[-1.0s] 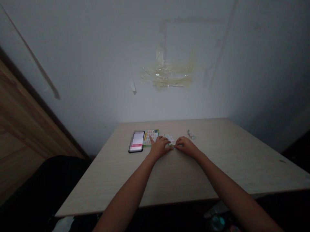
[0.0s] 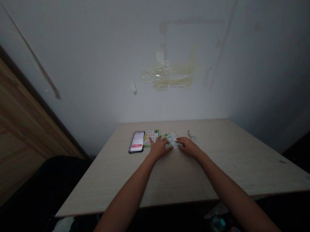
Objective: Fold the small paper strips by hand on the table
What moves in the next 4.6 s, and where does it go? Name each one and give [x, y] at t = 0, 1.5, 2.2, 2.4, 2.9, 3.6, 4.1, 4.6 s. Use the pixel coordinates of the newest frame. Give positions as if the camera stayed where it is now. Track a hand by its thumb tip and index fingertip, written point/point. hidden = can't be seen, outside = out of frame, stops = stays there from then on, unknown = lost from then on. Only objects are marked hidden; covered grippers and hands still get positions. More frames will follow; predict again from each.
left hand: [173, 148]/[170, 144] [172, 148]/[170, 144] [171, 148]/[169, 144] [168, 144]/[166, 144] [168, 142]/[165, 144] [168, 144]/[169, 142] [169, 145]/[169, 143] [171, 146]/[169, 144]

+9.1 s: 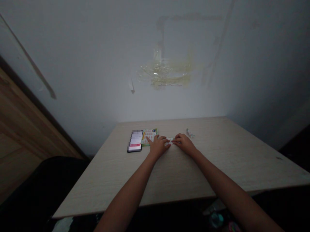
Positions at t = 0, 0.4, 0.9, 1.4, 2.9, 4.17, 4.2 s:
right hand: [174, 143]/[172, 142] [173, 143]/[172, 142] [173, 143]/[172, 142] [174, 143]/[172, 141] [178, 141]/[178, 140] [175, 142]/[176, 138] [175, 142]/[176, 138]

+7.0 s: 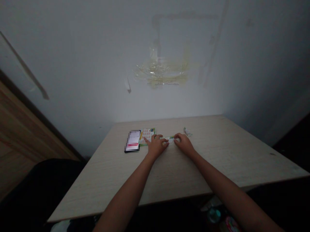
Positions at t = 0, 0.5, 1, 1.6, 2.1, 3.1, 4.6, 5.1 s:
right hand: [175, 140]/[174, 138] [174, 143]/[173, 142] [176, 139]/[176, 138] [177, 138]/[176, 136] [175, 139]/[174, 137] [171, 143]/[173, 136] [176, 138]/[174, 137] [172, 143]/[169, 143]

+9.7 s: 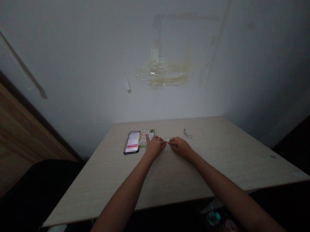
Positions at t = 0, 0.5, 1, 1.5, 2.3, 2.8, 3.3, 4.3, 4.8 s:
left hand: [166, 144]/[167, 144] [165, 145]/[167, 142] [166, 145]/[167, 146] [165, 148]/[168, 145] [166, 149]/[169, 145] [166, 149]/[169, 145] [165, 148]/[166, 146] [166, 152]/[169, 148] [167, 152]/[169, 148]

